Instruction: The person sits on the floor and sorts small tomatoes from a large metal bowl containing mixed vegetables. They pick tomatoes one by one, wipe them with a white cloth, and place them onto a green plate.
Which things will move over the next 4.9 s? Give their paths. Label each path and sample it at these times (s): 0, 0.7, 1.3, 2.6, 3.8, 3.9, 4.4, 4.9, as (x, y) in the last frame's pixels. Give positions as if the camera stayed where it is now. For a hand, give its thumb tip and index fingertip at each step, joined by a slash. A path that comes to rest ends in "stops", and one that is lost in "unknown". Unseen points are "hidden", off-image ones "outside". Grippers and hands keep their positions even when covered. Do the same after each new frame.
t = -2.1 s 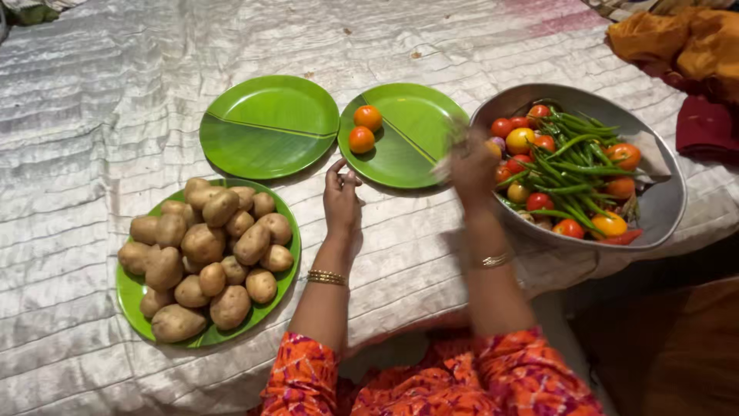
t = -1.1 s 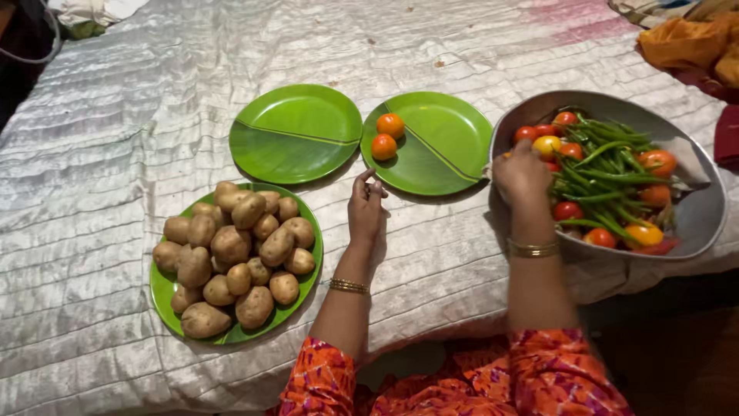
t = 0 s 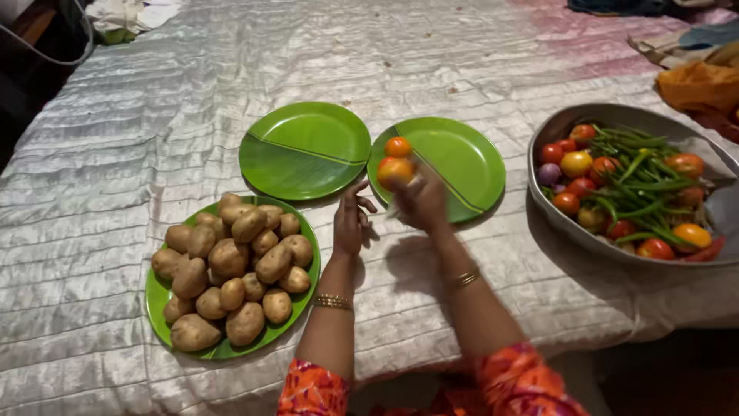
orange-red tomato: (396, 174) (383, 215) (374, 213) (389, 196) (377, 204) (370, 203) (355, 195) hidden
small white cloth: (395, 206) (398, 208) (384, 231) (396, 209) (396, 192) (394, 194) (363, 204) (363, 211)
left hand: (348, 195)/(365, 184) (371, 205)/(389, 200) (355, 200)/(369, 193) (384, 200)/(387, 223) (390, 208)/(370, 190) (378, 207)/(369, 190) (334, 197)/(359, 196) (359, 211)/(365, 201)
right hand: (390, 183)/(404, 164) (395, 184)/(390, 199) (380, 197)/(371, 198) (400, 184)/(388, 190) (389, 194)/(383, 189) (383, 196)/(380, 186) (375, 210)/(366, 201) (361, 215)/(356, 196)

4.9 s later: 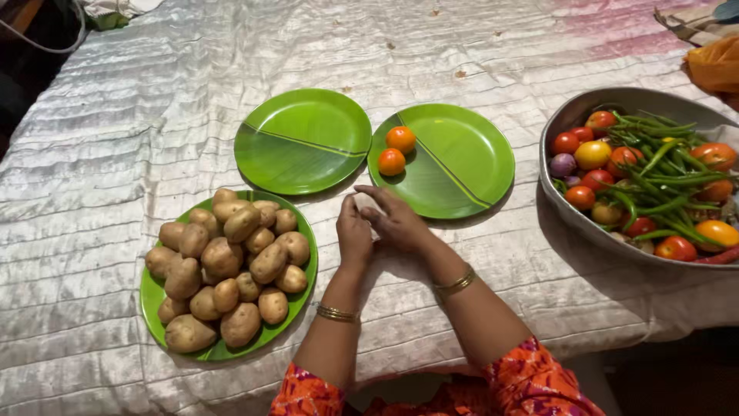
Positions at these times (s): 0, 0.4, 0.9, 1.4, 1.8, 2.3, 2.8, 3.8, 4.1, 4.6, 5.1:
orange-red tomato: hidden hidden hidden (397, 200) (391, 201) (384, 203) (390, 201) (393, 190) (386, 187) (397, 185) (385, 188)
small white cloth: (365, 208) (365, 212) (375, 209) (402, 179) (371, 198) (394, 189) (399, 179) (400, 172) (397, 173) (402, 165) (394, 169)
left hand: (362, 206)/(369, 195) (340, 198)/(340, 189) (344, 194)/(337, 182) (405, 210)/(392, 186) (352, 197)/(369, 195) (367, 199)/(379, 211) (378, 197)/(383, 206) (395, 204)/(384, 180) (387, 199)/(373, 175) (395, 205)/(384, 176) (393, 205)/(372, 175)
right hand: (363, 211)/(358, 191) (360, 221)/(359, 200) (366, 208)/(367, 217) (421, 169)/(402, 175) (368, 221)/(362, 180) (389, 193)/(384, 182) (410, 176)/(392, 183) (420, 176)/(390, 172) (410, 176)/(391, 173) (410, 187)/(389, 168) (408, 176)/(389, 164)

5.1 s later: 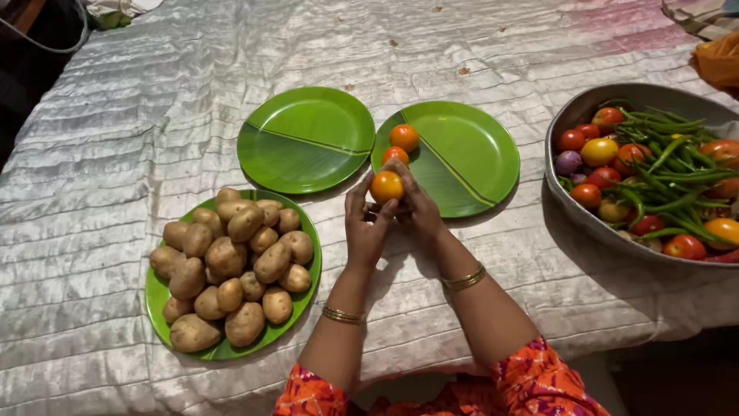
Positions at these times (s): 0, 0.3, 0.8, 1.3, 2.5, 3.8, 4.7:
orange-red tomato: (387, 187) (393, 193) (392, 198) (370, 197) (379, 205) (385, 203) (389, 198)
small white cloth: (395, 168) (396, 170) (398, 183) (400, 196) (402, 203) (415, 188) (415, 197)
left hand: (395, 204)/(373, 174) (405, 212)/(386, 176) (405, 213)/(384, 178) (377, 197)/(370, 184) (355, 198)/(373, 197) (362, 199)/(382, 195) (387, 223)/(398, 192)
right hand: (410, 175)/(390, 163) (412, 176)/(389, 167) (408, 180)/(385, 195) (400, 191)/(396, 206) (375, 214)/(370, 188) (404, 188)/(388, 174) (403, 189)/(383, 173)

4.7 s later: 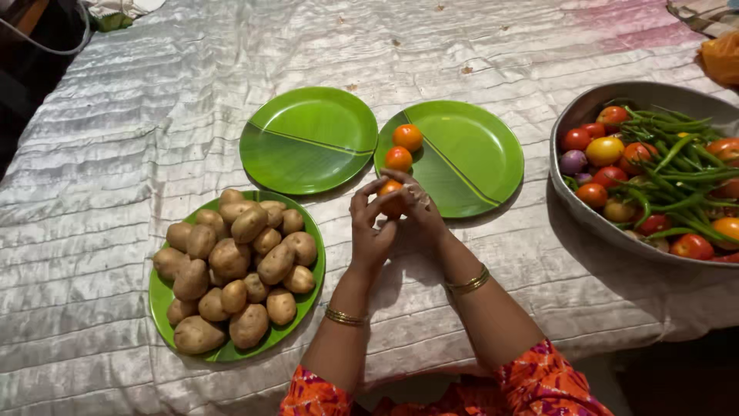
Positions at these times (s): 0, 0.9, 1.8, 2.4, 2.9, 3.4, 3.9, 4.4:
orange-red tomato: (391, 198) (409, 203) (399, 180) (405, 180) stops
small white cloth: (417, 196) (428, 182) (416, 186) (418, 181) (465, 163) (596, 156) (555, 162) (546, 167)
left hand: (389, 223)/(400, 191) (424, 224)/(402, 176) (377, 198)/(373, 182) (383, 202)/(382, 187) (385, 203)/(386, 192) (384, 199)/(387, 193) stops
right hand: (406, 189)/(385, 172) (425, 173)/(408, 174) (389, 195)/(408, 167) (412, 180)/(413, 171) (460, 156)/(461, 146) (596, 148)/(603, 132) (561, 170)/(562, 158) (543, 164)/(552, 175)

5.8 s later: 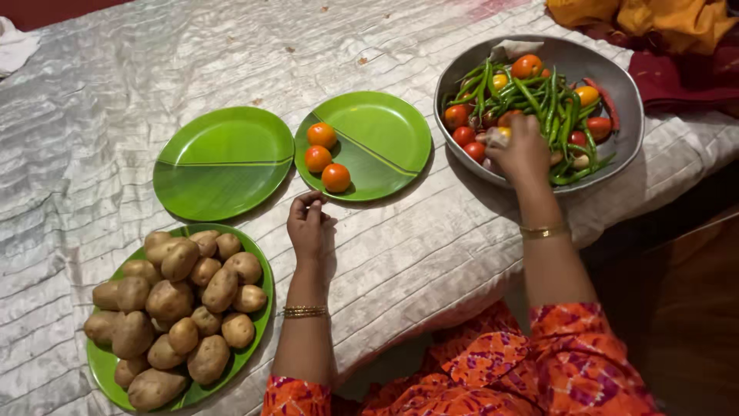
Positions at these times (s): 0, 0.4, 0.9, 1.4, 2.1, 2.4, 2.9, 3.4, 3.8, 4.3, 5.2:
yellow tomato: (501, 135) (466, 135) (379, 196) (341, 183) (310, 219) (286, 223) (292, 211) (300, 205) (286, 208) (301, 202) (305, 207)
small white cloth: (494, 141) (472, 159) (381, 212) (346, 195) (338, 202) (315, 219) (323, 217) (341, 191) (328, 205) (332, 216) (338, 183)
left hand: (317, 201)/(319, 194) (329, 200)/(330, 189) (358, 221)/(360, 204) (330, 207)/(349, 195) (304, 212)/(330, 204) (283, 209)/(314, 201) (291, 207)/(305, 196) (300, 209)/(320, 201) (283, 206)/(305, 198) (315, 208)/(308, 189) (329, 215)/(325, 200)
right hand: (486, 150)/(506, 120) (457, 153)/(471, 134) (372, 209)/(378, 183) (331, 189)/(344, 172) (334, 168)/(336, 184) (301, 198)/(299, 190) (309, 192)/(305, 193) (332, 169)/(324, 182) (315, 183)/(311, 186) (327, 173)/(318, 182) (327, 179)/(321, 188)

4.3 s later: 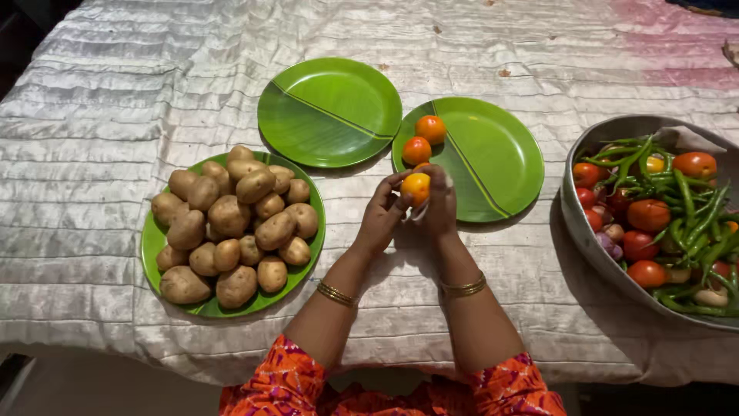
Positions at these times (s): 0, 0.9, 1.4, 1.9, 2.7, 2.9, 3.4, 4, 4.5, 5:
yellow tomato: (416, 188) (418, 196) (427, 205) (402, 201) (423, 198) (421, 195) (419, 191) (419, 190) (410, 180) (406, 191)
small white cloth: (420, 210) (444, 183) (464, 180) (419, 192) (449, 185) (445, 189) (435, 188) (428, 211) (422, 188) (416, 195)
left hand: (410, 196)/(409, 175) (420, 209)/(420, 192) (416, 212)/(423, 191) (386, 183)/(397, 175) (409, 199)/(422, 182) (402, 192)/(416, 179) (422, 204)/(417, 173) (401, 191)/(413, 173) (416, 204)/(403, 168) (407, 193)/(405, 203)
right hand: (437, 168)/(421, 172) (436, 174)/(425, 180) (458, 162)/(444, 181) (405, 185)/(402, 182) (449, 168)/(432, 179) (444, 169)/(425, 178) (436, 172)/(424, 174) (445, 166)/(430, 173) (412, 186)/(418, 154) (408, 187)/(406, 175)

